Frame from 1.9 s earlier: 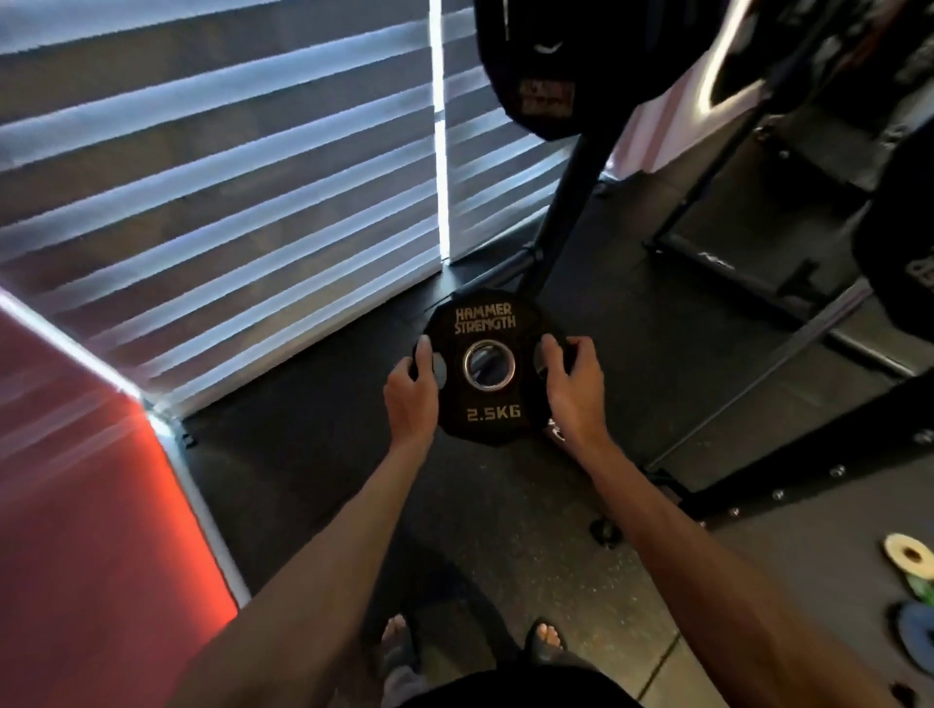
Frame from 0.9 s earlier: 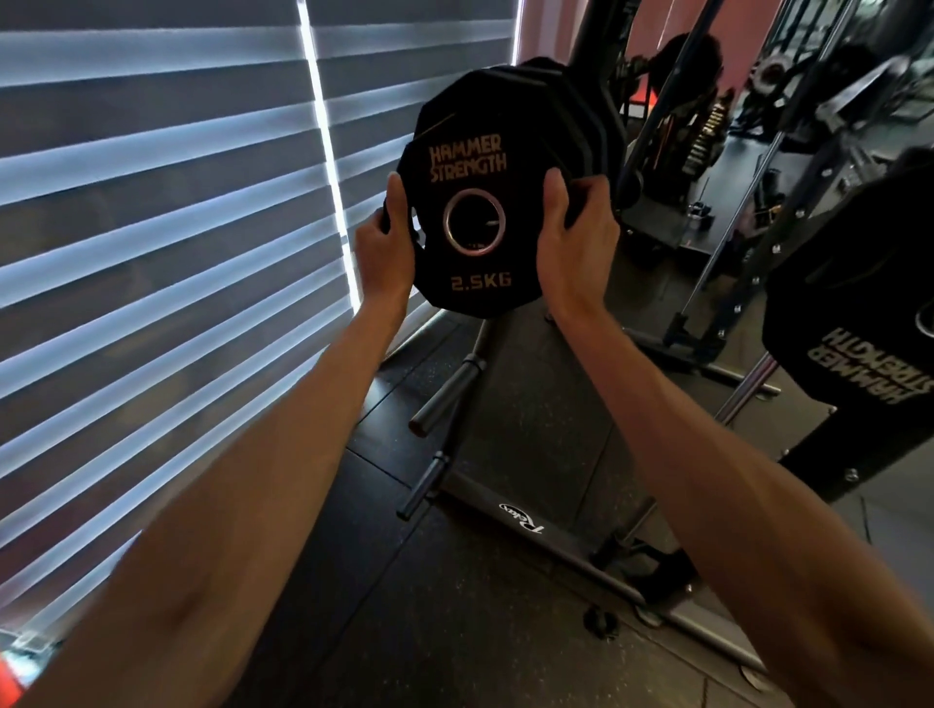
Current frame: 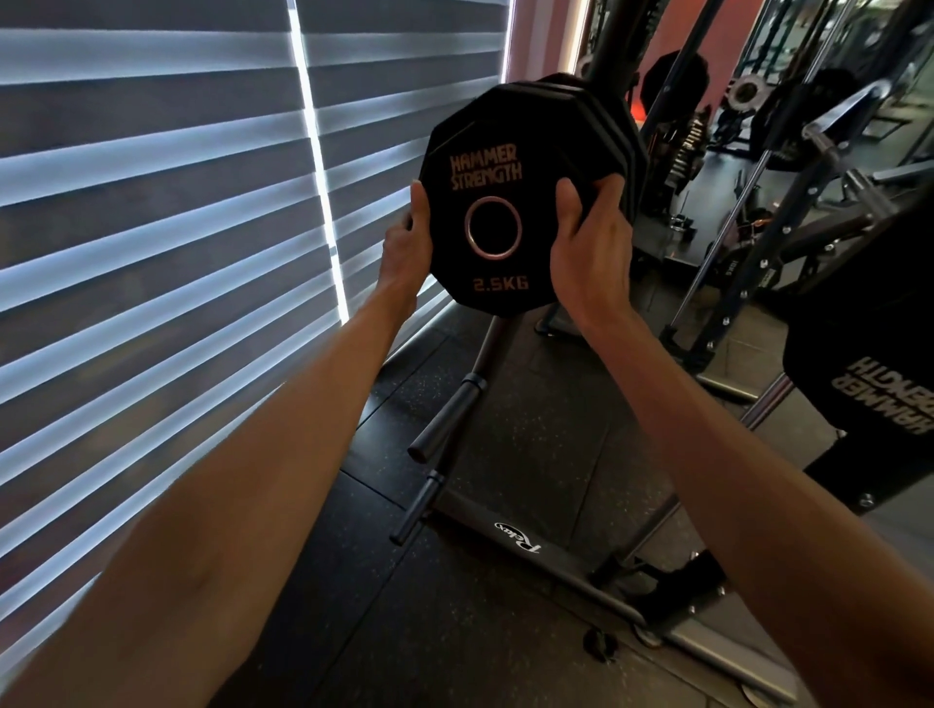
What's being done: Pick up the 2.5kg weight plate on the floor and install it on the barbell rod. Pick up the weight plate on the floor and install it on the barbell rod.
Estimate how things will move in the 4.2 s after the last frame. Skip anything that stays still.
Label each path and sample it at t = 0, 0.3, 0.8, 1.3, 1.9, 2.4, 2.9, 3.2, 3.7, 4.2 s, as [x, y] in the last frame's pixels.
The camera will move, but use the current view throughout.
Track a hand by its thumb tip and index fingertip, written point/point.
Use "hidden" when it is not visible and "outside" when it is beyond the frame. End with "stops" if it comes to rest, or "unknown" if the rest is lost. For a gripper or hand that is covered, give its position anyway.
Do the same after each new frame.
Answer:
left hand: [420, 188]/[448, 226] [424, 189]/[451, 222] [438, 247]/[439, 280] [572, 543]/[570, 553] outside outside outside outside outside [882, 623]/[856, 615]
right hand: [569, 177]/[583, 187] [568, 183]/[585, 189] [576, 242]/[599, 246] [627, 554]/[629, 575] outside outside outside outside outside [888, 647]/[893, 642]

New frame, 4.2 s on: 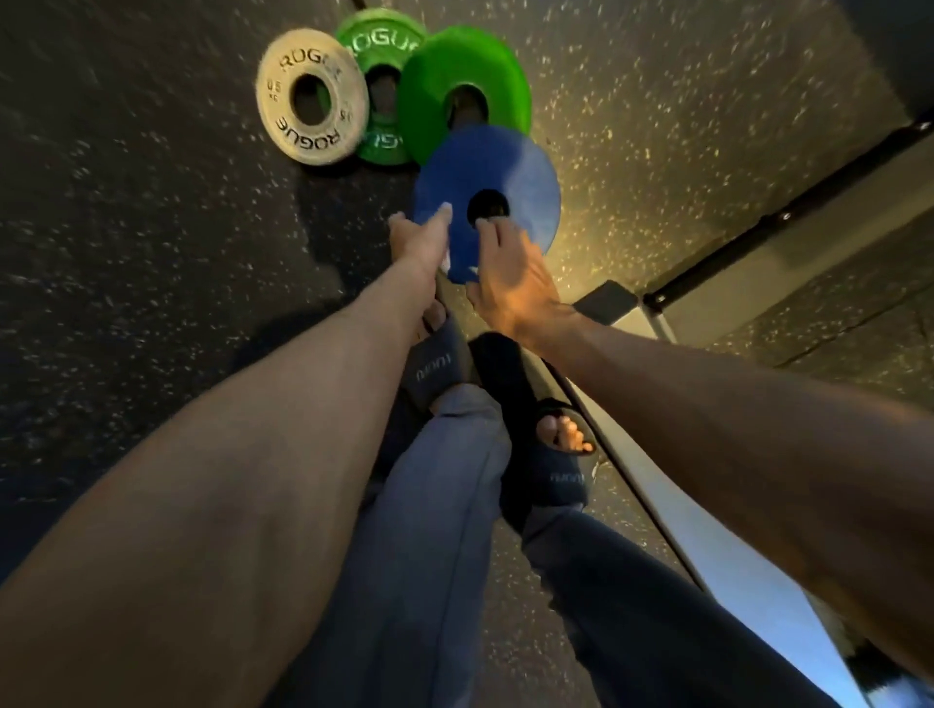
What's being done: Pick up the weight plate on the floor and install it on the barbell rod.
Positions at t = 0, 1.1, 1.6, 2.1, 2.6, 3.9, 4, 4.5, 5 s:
blue Rogue plate: [487, 201] [596, 142] [650, 329] hidden hidden outside outside outside outside
green Rogue plate: [464, 96] [473, 97] [523, 324] hidden hidden outside outside outside outside
left hand: [449, 213]/[417, 219] [462, 126]/[435, 129] [536, 350]/[519, 330] unknown
right hand: [480, 276]/[488, 227] [597, 137]/[608, 131] [681, 323]/[685, 319] unknown

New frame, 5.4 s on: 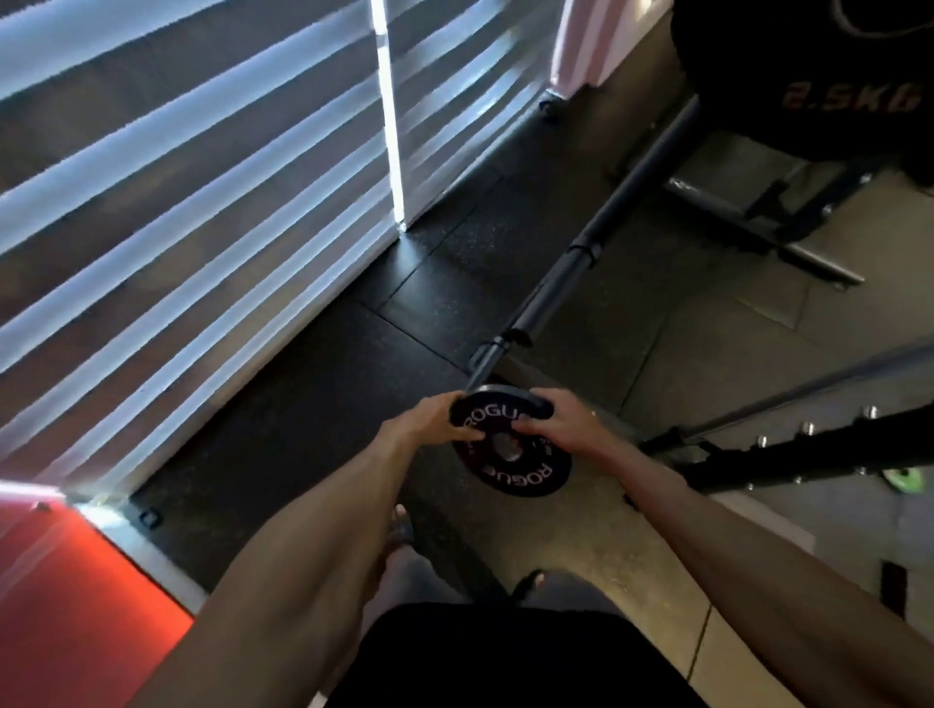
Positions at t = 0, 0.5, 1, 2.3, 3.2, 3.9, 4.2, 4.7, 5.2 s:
blue Rogue plate: [509, 441] [506, 363] [526, 311] [579, 258] [579, 258] [579, 258] [579, 258] [579, 258] hidden
green Rogue plate: hidden hidden hidden [483, 317] [552, 287] [570, 260] [592, 272] [596, 289] hidden
left hand: [480, 434]/[475, 398] [483, 335]/[486, 322] [508, 301]/[500, 292] [499, 295]/[503, 305] [530, 283]/[527, 285] [550, 248]/[550, 244] [586, 264]/[590, 250] [700, 529]/[694, 517] outside
right hand: [515, 423]/[518, 412] [511, 334]/[523, 331] [539, 307]/[549, 296] [514, 323]/[526, 323] [565, 308]/[576, 302] [582, 277]/[598, 268] [604, 316]/[619, 308] [728, 585]/[730, 576] outside

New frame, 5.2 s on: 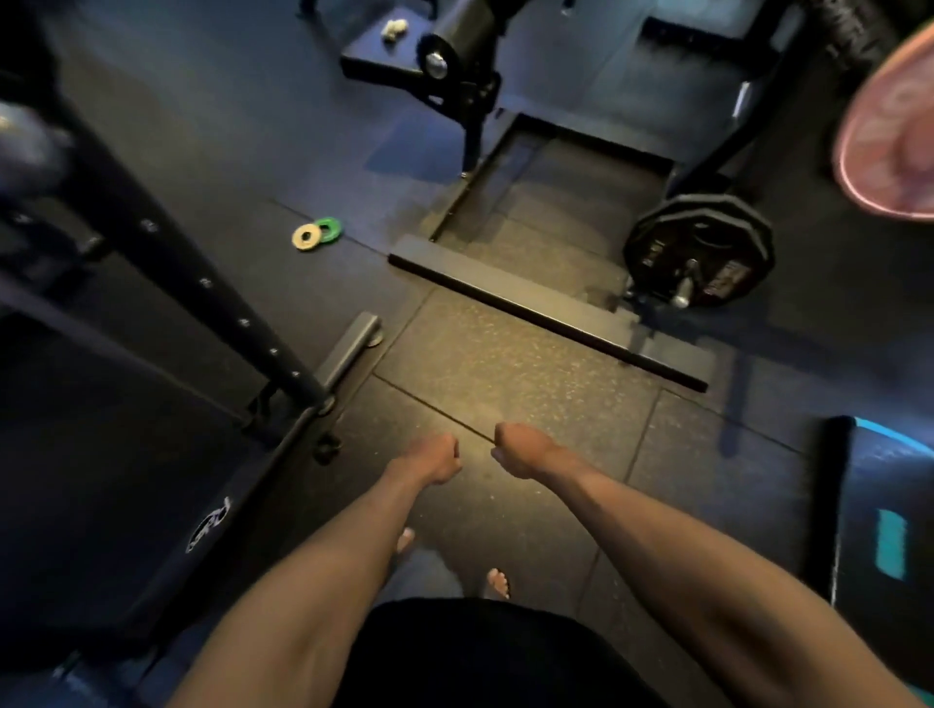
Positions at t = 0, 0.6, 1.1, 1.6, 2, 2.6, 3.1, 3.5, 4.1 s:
green Rogue plate: [327, 229] [327, 229] [327, 229] [327, 229] [327, 229] [327, 229] [321, 228] [318, 221] [251, 149]
small cream Rogue plate: [306, 236] [306, 236] [306, 236] [306, 236] [306, 236] [306, 236] [304, 237] [301, 228] [250, 175]
left hand: [461, 462]/[453, 461] [482, 301]/[480, 309] [410, 208]/[411, 221] [340, 145]/[347, 149] [271, 122]/[277, 128] [285, 196]/[290, 202] [318, 248]/[301, 242] [310, 228]/[303, 234] [237, 163]/[251, 182]
right hand: [496, 446]/[503, 440] [521, 289]/[525, 295] [446, 188]/[453, 196] [374, 136]/[378, 144] [301, 113]/[308, 120] [308, 191]/[313, 195] [338, 237]/[327, 229] [323, 231]/[322, 226] [244, 143]/[263, 149]

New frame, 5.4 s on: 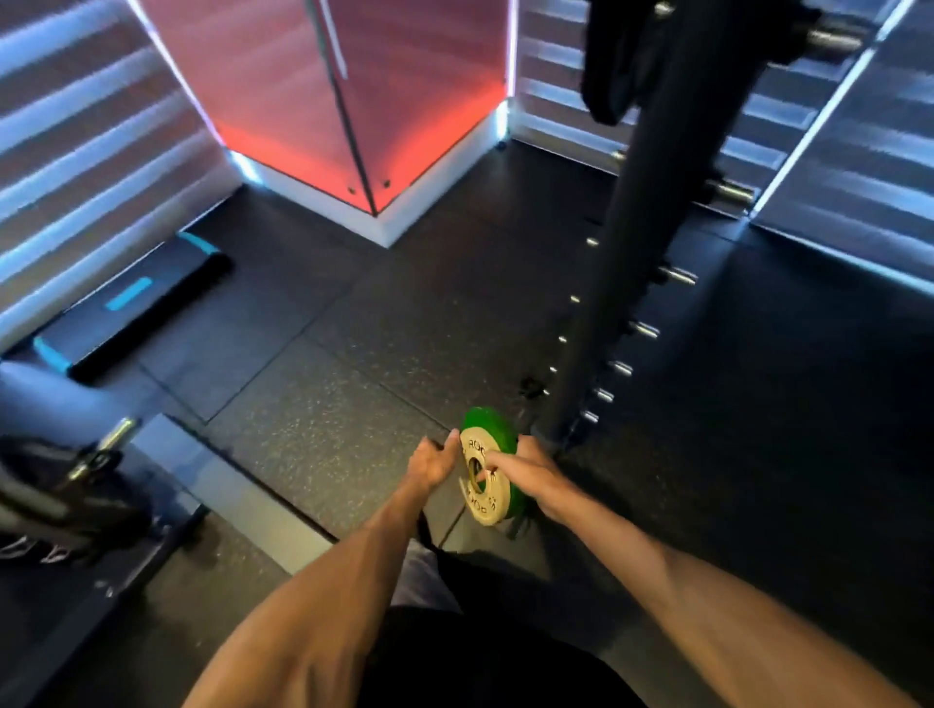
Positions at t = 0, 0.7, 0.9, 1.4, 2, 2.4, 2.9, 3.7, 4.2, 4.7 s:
green Rogue plate: [498, 435] [324, 290] [324, 259] [349, 169] [441, 119] [487, 91] [559, 70] [628, 74] [654, 74] [683, 67]
small cream Rogue plate: [483, 476] [296, 306] [275, 260] [331, 142] [433, 101] [489, 54] hidden hidden hidden [617, 62]
left hand: [457, 428]/[446, 454] [281, 292]/[284, 306] [260, 250]/[249, 255] [350, 151]/[355, 170] [427, 120]/[442, 121] [485, 70]/[485, 80] [566, 51]/[566, 59] [632, 71]/[636, 79] [667, 64]/[678, 75] [633, 65]/[628, 73]
right hand: [480, 465]/[492, 457] [330, 276]/[342, 293] [333, 245]/[345, 262] [372, 154]/[371, 169] [451, 108]/[454, 120] [509, 95]/[508, 111] [570, 76]/[571, 86] [626, 77]/[627, 86] [650, 75]/[653, 89] [613, 65]/[605, 76]

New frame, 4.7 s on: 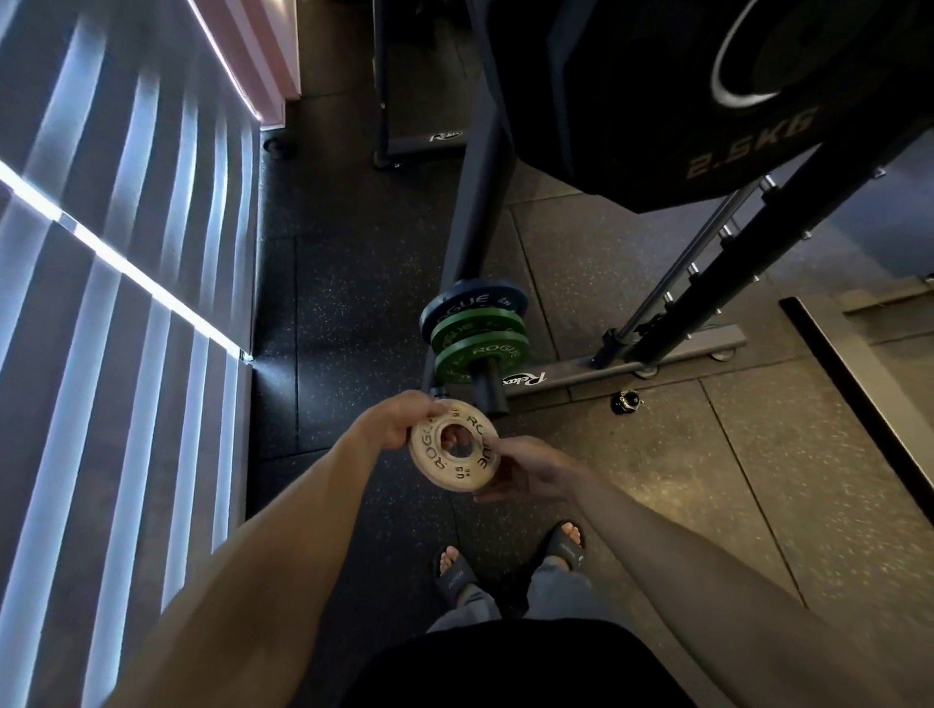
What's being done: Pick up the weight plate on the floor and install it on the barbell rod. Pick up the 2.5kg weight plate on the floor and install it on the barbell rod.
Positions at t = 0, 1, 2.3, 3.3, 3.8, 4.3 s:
black Hammer Strength 2.5kg plate: [795, 47] [795, 47] [795, 47] [795, 47] [750, 31] [741, 20]
small cream Rogue plate: [454, 444] [489, 377] [475, 316] [513, 348] stops
left hand: [451, 410]/[454, 419] [473, 370]/[459, 383] [446, 301]/[427, 300] unknown
right hand: [478, 437]/[468, 460] [511, 361]/[514, 377] [487, 307]/[496, 317] unknown

